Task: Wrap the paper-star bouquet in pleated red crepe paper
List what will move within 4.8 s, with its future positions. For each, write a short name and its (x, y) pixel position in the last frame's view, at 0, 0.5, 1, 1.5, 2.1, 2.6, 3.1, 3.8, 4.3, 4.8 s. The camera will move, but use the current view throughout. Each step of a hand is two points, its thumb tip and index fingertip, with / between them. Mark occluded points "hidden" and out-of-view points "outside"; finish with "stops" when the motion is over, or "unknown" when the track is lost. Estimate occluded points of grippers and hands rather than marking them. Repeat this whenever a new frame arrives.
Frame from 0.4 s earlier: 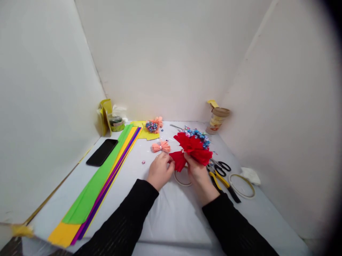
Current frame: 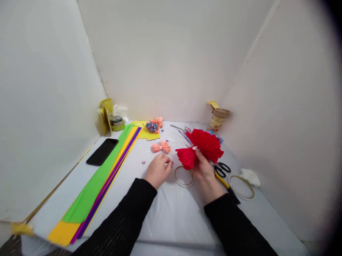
paper-star bouquet in red crepe paper: (201, 147) (192, 150) (184, 152) (178, 155) (177, 154) (177, 156) (179, 153) (177, 154) (175, 154) (174, 153)
left hand: (172, 161)/(172, 165) (176, 169)/(184, 170) (167, 159)/(171, 159) (171, 163)/(173, 165) (170, 163)/(172, 164) (171, 161)/(174, 162) (172, 162)/(174, 163) (170, 162)/(172, 164) (172, 162)/(174, 162) (173, 160)/(175, 158)
right hand: (195, 150)/(196, 147) (189, 155)/(189, 151) (186, 159)/(184, 151) (178, 163)/(177, 152) (177, 162)/(176, 154) (176, 161)/(176, 155) (176, 159)/(176, 154) (176, 159)/(175, 154) (175, 160)/(173, 161) (174, 168)/(174, 162)

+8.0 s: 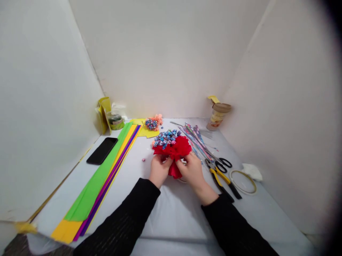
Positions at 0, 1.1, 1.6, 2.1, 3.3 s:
paper-star bouquet in red crepe paper: (172, 149) (170, 149) (178, 151) (182, 151) (174, 153)

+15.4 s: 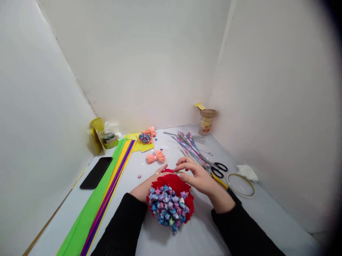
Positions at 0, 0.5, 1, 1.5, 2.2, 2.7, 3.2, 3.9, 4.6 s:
paper-star bouquet in red crepe paper: (170, 200) (163, 180) (157, 165) (168, 164) (166, 169) (170, 177) (171, 176) (167, 169) (171, 170)
right hand: (179, 175)/(176, 173) (186, 171)/(186, 174) (170, 170)/(168, 167) (168, 172)/(168, 169) (168, 174)/(170, 173) (174, 174)/(173, 169) (175, 172)/(173, 166) (169, 174)/(168, 170) (170, 176)/(171, 161)

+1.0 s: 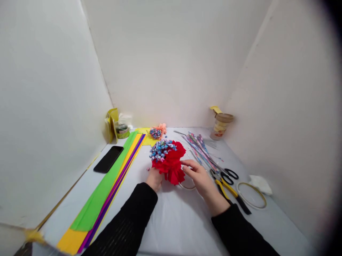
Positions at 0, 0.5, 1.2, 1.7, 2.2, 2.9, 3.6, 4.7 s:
paper-star bouquet in red crepe paper: (168, 159) (179, 160) (176, 164) (180, 173) (182, 173) (178, 165) (181, 166) (178, 164)
left hand: (171, 163)/(168, 158) (179, 167)/(178, 167) (180, 172)/(177, 169) (174, 170)/(172, 164) (174, 171)/(172, 167) (179, 171)/(174, 166) (176, 171)/(176, 165) (179, 173)/(177, 170)

